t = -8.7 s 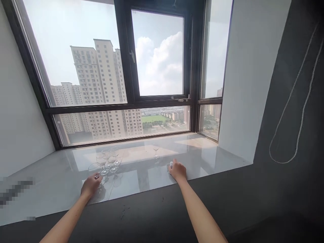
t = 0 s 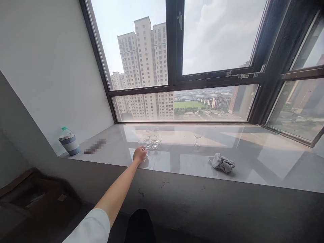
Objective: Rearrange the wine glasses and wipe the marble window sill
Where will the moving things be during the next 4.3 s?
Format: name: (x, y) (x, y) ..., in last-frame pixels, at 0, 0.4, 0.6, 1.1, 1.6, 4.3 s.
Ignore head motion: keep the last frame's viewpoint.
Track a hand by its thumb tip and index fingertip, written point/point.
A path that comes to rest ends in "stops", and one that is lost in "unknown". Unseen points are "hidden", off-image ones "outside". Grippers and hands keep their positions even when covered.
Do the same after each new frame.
gray cloth: (222, 163) (222, 163) (214, 160) (215, 160) (215, 160) hidden
clear wine glass: (144, 148) (144, 146) (144, 146) (142, 148) hidden (169, 156)

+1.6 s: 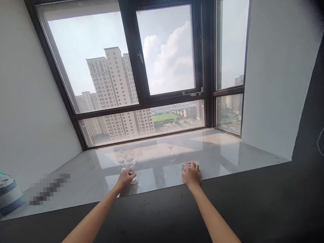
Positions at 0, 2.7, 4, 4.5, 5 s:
right hand: (186, 169)/(185, 164) (127, 168)/(135, 149) (125, 167)/(136, 151) stops

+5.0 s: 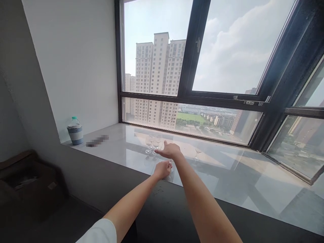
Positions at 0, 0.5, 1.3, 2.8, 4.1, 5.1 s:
gray cloth: hidden hidden hidden (167, 168) (213, 173) (213, 173)
clear wine glass: (170, 163) (169, 166) (169, 166) (164, 160) (194, 154) (200, 154)
left hand: (170, 166)/(170, 167) (170, 166)/(171, 166) (170, 167)/(170, 168) (166, 159)/(164, 162) (193, 163)/(192, 165) (200, 161)/(198, 161)
right hand: (155, 150)/(165, 141) (157, 153)/(166, 146) (162, 151)/(166, 145) (172, 156)/(175, 154) (216, 175)/(219, 165) (216, 175)/(218, 165)

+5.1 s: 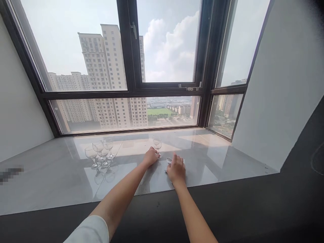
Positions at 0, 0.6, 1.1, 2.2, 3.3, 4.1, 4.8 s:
gray cloth: (170, 164) (170, 163) (171, 165) (172, 165) (169, 169) (143, 158) (109, 161)
clear wine glass: (104, 158) (104, 158) (104, 158) (116, 163) (119, 163) (121, 165) (119, 171)
left hand: (160, 155)/(158, 156) (159, 156)/(157, 154) (111, 170)/(108, 173) (121, 168)/(118, 171) (124, 173)/(122, 175) (123, 173)/(123, 176) (124, 175)/(126, 170)
right hand: (173, 165)/(173, 154) (173, 164)/(173, 154) (172, 164)/(174, 155) (173, 164)/(174, 156) (167, 165)/(176, 156) (146, 161)/(153, 146) (109, 159)/(114, 141)

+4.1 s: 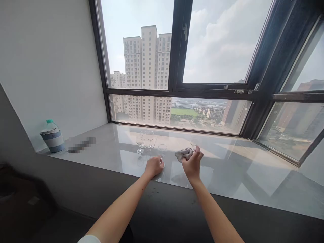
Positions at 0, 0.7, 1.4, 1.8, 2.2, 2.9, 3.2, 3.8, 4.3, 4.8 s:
gray cloth: (184, 154) (158, 148) (157, 151) (157, 151) (158, 152) (163, 158) (165, 156) (205, 169) (220, 172) (222, 171)
clear wine glass: (162, 154) (160, 159) (161, 160) (161, 162) (160, 163) (159, 164) (160, 162) (162, 156) (165, 155) (194, 154)
left hand: (163, 162)/(161, 164) (162, 164)/(163, 160) (162, 162)/(161, 163) (162, 163)/(161, 162) (161, 163)/(161, 164) (162, 161)/(162, 160) (161, 160)/(162, 159) (160, 161)/(162, 158) (166, 159)/(166, 158) (193, 161)/(191, 162)
right hand: (187, 157)/(196, 145) (157, 147)/(162, 133) (156, 152)/(158, 138) (156, 153)/(158, 139) (158, 156)/(158, 140) (161, 158)/(166, 145) (165, 156)/(168, 145) (206, 169)/(211, 160) (223, 174)/(229, 167) (223, 173)/(229, 168)

